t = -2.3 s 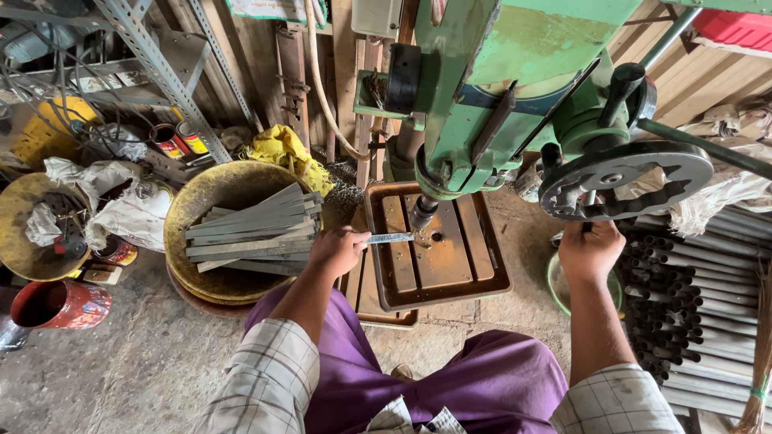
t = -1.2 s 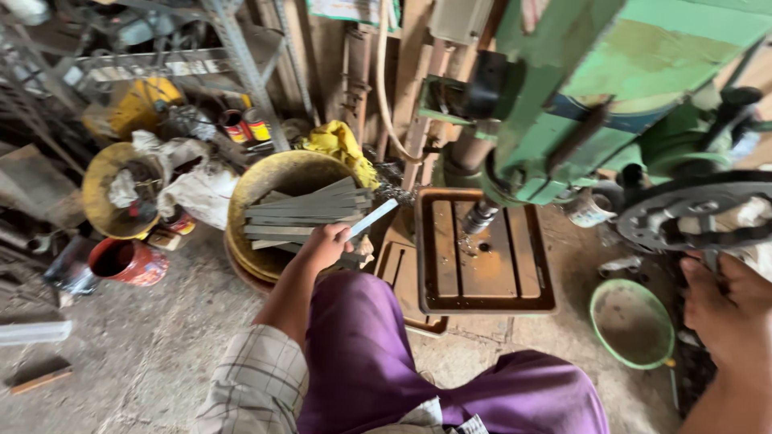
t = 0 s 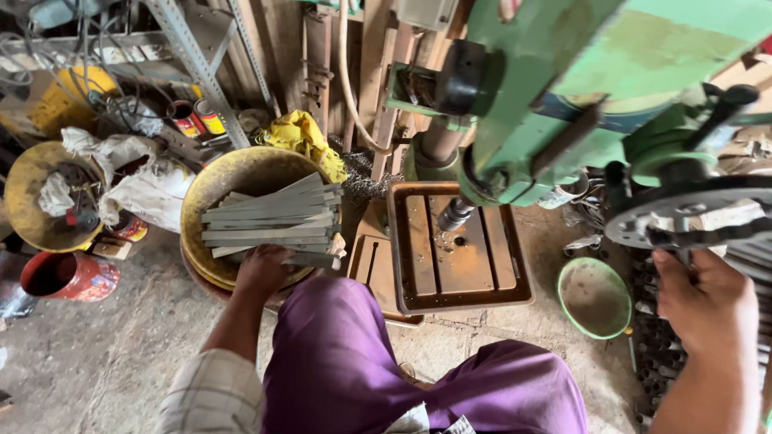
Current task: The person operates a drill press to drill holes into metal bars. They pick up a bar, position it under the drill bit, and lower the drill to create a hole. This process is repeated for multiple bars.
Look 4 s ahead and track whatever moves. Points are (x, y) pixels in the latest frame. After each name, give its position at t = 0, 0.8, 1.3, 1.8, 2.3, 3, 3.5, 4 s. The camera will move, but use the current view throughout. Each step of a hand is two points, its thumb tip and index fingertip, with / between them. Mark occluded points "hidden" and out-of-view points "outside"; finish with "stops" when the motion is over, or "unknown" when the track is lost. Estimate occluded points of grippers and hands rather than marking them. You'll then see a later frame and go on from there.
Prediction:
flat metal bar: (302, 258) (366, 229) (303, 257) (243, 171) hidden hidden hidden hidden
drill press feed wheel with lever handles: (697, 213) (709, 204) (672, 207) (651, 240) (640, 220) (615, 171) (709, 212) (709, 212)
left hand: (286, 266)/(292, 253) (358, 234)/(362, 224) (308, 245)/(302, 233) (262, 173)/(266, 161) (273, 178)/(265, 164) (384, 253)/(381, 243) (403, 249)/(396, 237) (387, 236)/(381, 224)

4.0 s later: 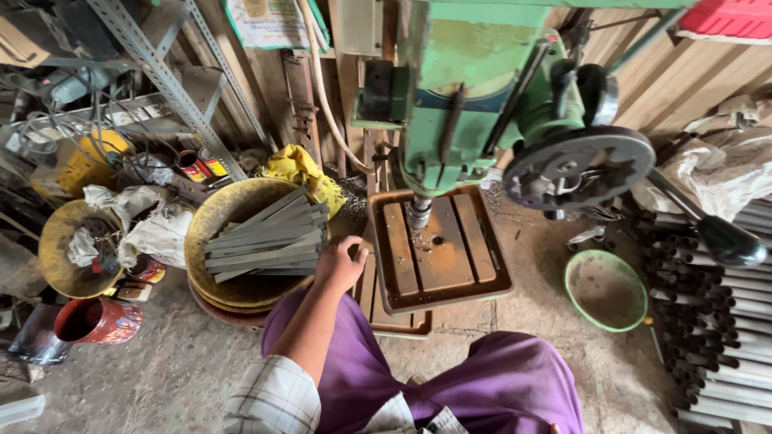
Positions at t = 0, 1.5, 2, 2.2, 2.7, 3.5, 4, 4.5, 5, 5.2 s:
flat metal bar: hidden (310, 249) (384, 250) stops
drill press feed wheel with lever handles: (578, 166) (578, 166) (576, 176) (569, 171) (561, 169) (558, 169) (567, 175) (566, 174) stops
left hand: (364, 249)/(358, 240) (293, 259)/(301, 252) (370, 257)/(373, 248) stops
right hand: (595, 343)/(579, 332) (659, 242)/(655, 244) (645, 227)/(633, 233) (634, 224)/(628, 238) (597, 227)/(589, 235) (581, 217)/(572, 210) (575, 215)/(576, 215) (573, 213)/(575, 192) stops

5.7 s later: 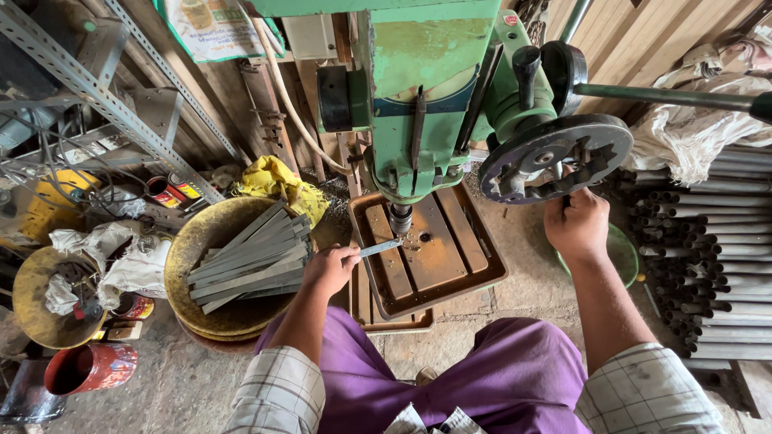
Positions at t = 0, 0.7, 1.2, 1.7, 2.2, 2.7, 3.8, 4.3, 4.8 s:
drill press feed wheel with lever handles: (556, 159) (558, 160) (562, 160) (562, 160) (562, 158) (564, 155) (570, 156) stops
left hand: (358, 256)/(357, 252) (359, 256)/(358, 251) (360, 257)/(358, 252) (360, 257)/(359, 252) (358, 259)/(357, 253) (349, 268)/(348, 268) (351, 262)/(349, 257) (355, 259)/(357, 251) (354, 259)/(357, 252)
right hand: (555, 186)/(554, 165) (556, 186)/(553, 166) (553, 184)/(554, 166) (549, 181)/(556, 162) (561, 196)/(563, 180) (572, 197)/(585, 203) (572, 199)/(572, 184) stops

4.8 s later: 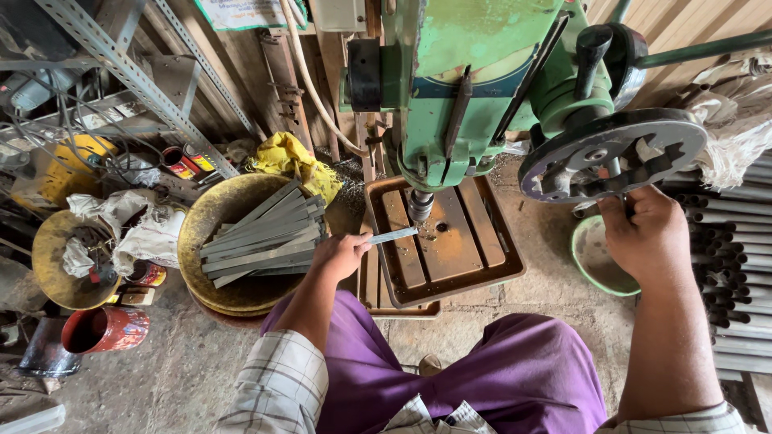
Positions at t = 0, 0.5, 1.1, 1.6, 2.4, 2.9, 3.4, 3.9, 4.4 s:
drill press feed wheel with lever handles: (612, 156) (615, 156) (613, 156) (605, 154) (558, 149) (556, 150) (549, 150) (555, 147) (573, 149)
right hand: (605, 200)/(604, 176) (603, 199)/(604, 181) (590, 191)/(596, 194) (588, 188)/(593, 170) (579, 187)/(580, 176) (578, 184)/(579, 170) (575, 183)/(576, 170) (578, 180)/(577, 170) (581, 181)/(583, 179)

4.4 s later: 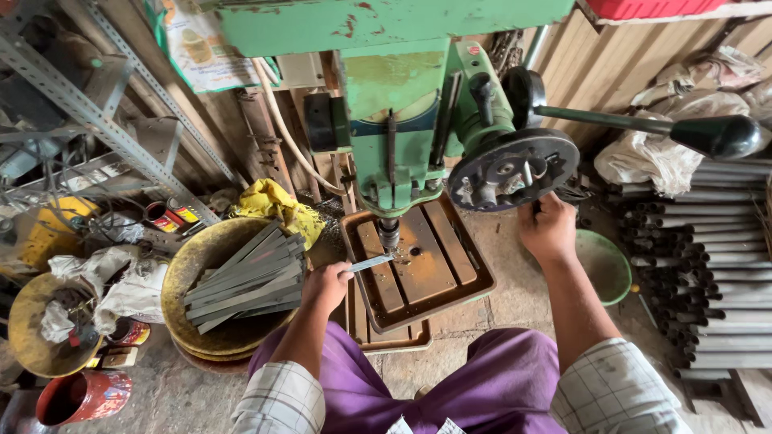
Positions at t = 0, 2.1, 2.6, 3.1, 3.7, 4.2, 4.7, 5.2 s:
flat metal bar: (364, 264) (283, 355) hidden hidden hidden hidden hidden hidden
flat metal bar: hidden hidden hidden hidden (278, 318) (373, 287) (368, 262) (348, 256)
drill press feed wheel with lever handles: (513, 170) hidden (573, 168) (522, 189) (543, 184) (524, 175) (536, 185) (543, 185)
left hand: (349, 273)/(349, 266) (272, 375)/(272, 364) (249, 329)/(250, 327) (248, 314)/(244, 327) (269, 295)/(273, 292) (367, 294)/(360, 298) (369, 265)/(348, 257) (345, 266)/(341, 269)

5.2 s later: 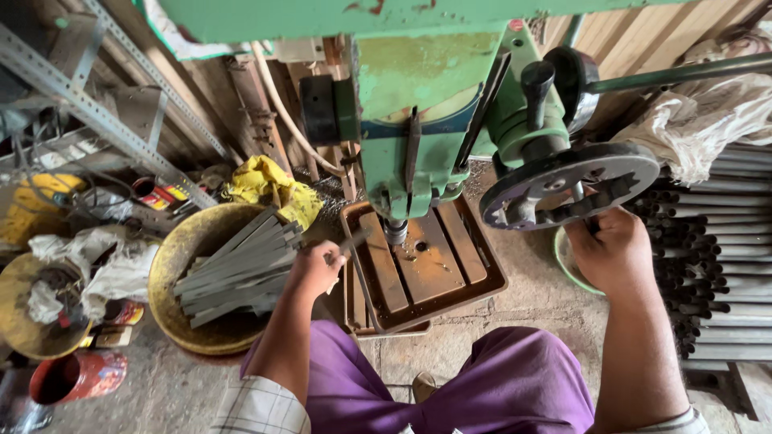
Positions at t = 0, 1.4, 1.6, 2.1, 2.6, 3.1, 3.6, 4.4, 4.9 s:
flat metal bar: (346, 246) (372, 262) stops
drill press feed wheel with lever handles: (568, 184) (563, 182) (562, 182) (560, 180) (561, 178) (560, 175) (559, 172) stops
left hand: (343, 257)/(338, 260) (363, 267)/(362, 262) (363, 267)/(361, 262) (361, 267)/(361, 263) stops
right hand: (567, 219)/(568, 208) (564, 219)/(565, 208) (559, 213)/(560, 197) (562, 217)/(563, 203) (555, 209)/(557, 185) (557, 203)/(561, 196) (557, 202)/(560, 186) (555, 199)/(557, 179) (553, 198)/(555, 182)

